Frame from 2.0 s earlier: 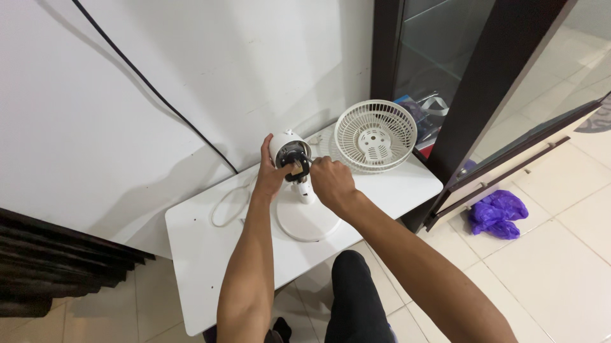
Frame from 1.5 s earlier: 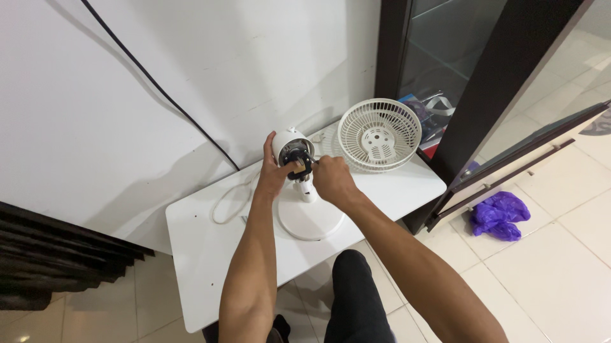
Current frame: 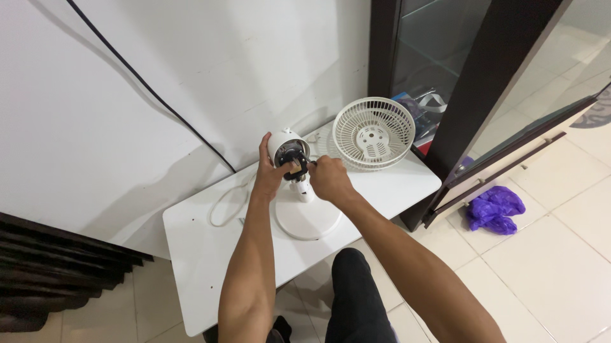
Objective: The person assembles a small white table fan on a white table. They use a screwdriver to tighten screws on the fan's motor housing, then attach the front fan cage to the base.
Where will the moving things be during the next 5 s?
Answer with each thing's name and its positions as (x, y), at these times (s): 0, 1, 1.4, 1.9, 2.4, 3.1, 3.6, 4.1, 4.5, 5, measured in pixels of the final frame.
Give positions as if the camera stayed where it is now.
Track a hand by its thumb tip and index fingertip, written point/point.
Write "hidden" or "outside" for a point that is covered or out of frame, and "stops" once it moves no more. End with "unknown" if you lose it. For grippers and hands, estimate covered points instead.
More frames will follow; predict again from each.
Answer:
right hand: (310, 165)/(319, 173) (321, 172)/(322, 169) (310, 166)/(316, 170) (314, 158)/(317, 176) (322, 170)/(322, 169) (311, 157)/(323, 169) (310, 171)/(322, 167) (309, 162)/(318, 167) (312, 155)/(323, 168) (320, 154)/(317, 172)

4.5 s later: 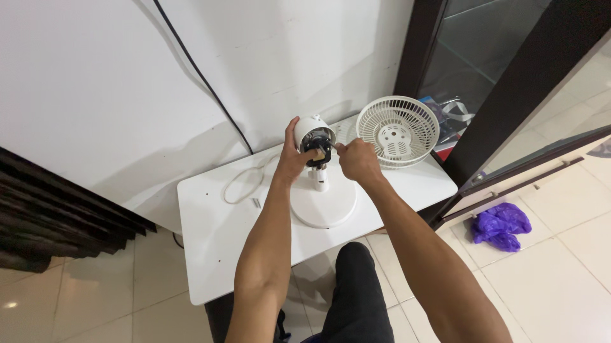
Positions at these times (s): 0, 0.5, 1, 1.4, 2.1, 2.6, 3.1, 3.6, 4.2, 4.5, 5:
black-handled screwdriver: (335, 146) (340, 152) (339, 153) (338, 161) (330, 190) (311, 222) (298, 224) (275, 232) (263, 210) (261, 197) (258, 196)
left hand: (318, 154)/(299, 117) (317, 154)/(298, 115) (317, 153)/(302, 116) (316, 153)/(305, 116) (307, 166)/(294, 137) (298, 223)/(303, 219) (297, 245)/(298, 241) (277, 245)/(280, 246) (256, 211)/(259, 206) (244, 206)/(245, 202) (251, 204)/(253, 198)
right hand: (336, 144)/(345, 158) (345, 144)/(339, 161) (343, 150)/(339, 167) (341, 159)/(337, 176) (332, 189)/(327, 186) (318, 226)/(322, 219) (305, 217)/(303, 212) (282, 232)/(282, 223) (268, 215)/(272, 216) (266, 202)/(270, 204) (261, 202)/(267, 203)

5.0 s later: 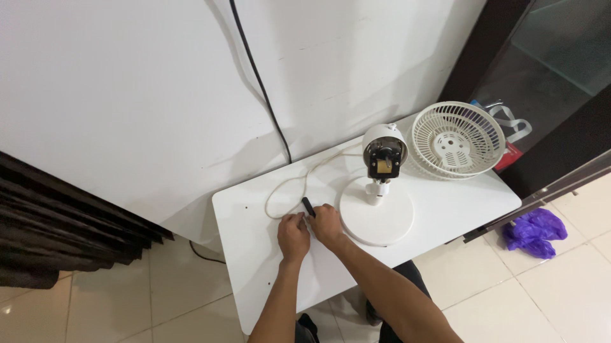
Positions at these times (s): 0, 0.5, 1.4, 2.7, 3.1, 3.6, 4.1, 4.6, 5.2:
black-handled screwdriver: (311, 212) (315, 216) (323, 213) stops
white round fan cage with perforated hub: (457, 141) (457, 141) (457, 141) (464, 143) (486, 163) (448, 203) (408, 213) (399, 206) (396, 177)
left hand: (301, 220)/(302, 213) (300, 224)/(300, 215) (432, 203)/(432, 198) (434, 161)/(429, 154) (450, 184)/(441, 169) (402, 221)/(396, 203) (367, 218)/(352, 197) (365, 217)/(355, 201) (357, 183)/(347, 168)
right hand: (309, 217)/(314, 218) (321, 219)/(323, 213) (485, 212)/(484, 212) (494, 171)/(494, 169) (517, 195)/(519, 188) (496, 228)/(483, 209) (449, 242)/(442, 211) (438, 221)/(434, 204) (438, 187)/(434, 175)

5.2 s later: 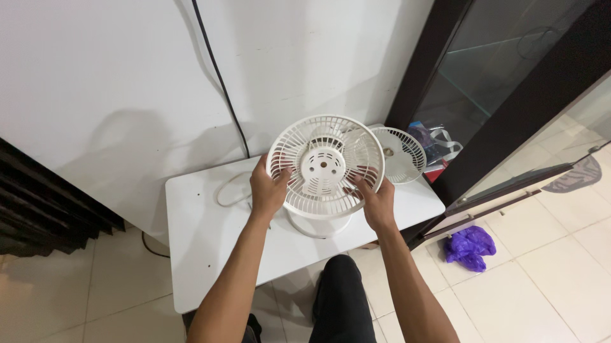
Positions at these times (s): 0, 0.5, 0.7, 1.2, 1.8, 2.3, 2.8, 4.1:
white round fan cage with perforated hub: (326, 168) (327, 160) (327, 158) (328, 154) stops
left hand: (288, 168)/(282, 155) (291, 161)/(286, 148) (293, 160)/(287, 147) (295, 157)/(290, 146) (297, 155)/(291, 145) (298, 145)/(294, 143) (298, 143)/(294, 139) (294, 147)/(301, 140)
right hand: (358, 178)/(357, 169) (360, 170)/(357, 163) (360, 168)/(357, 162) (360, 164)/(357, 159) (363, 161)/(360, 156) (363, 158)/(360, 154) (358, 162)/(356, 155) (359, 173)/(348, 158)

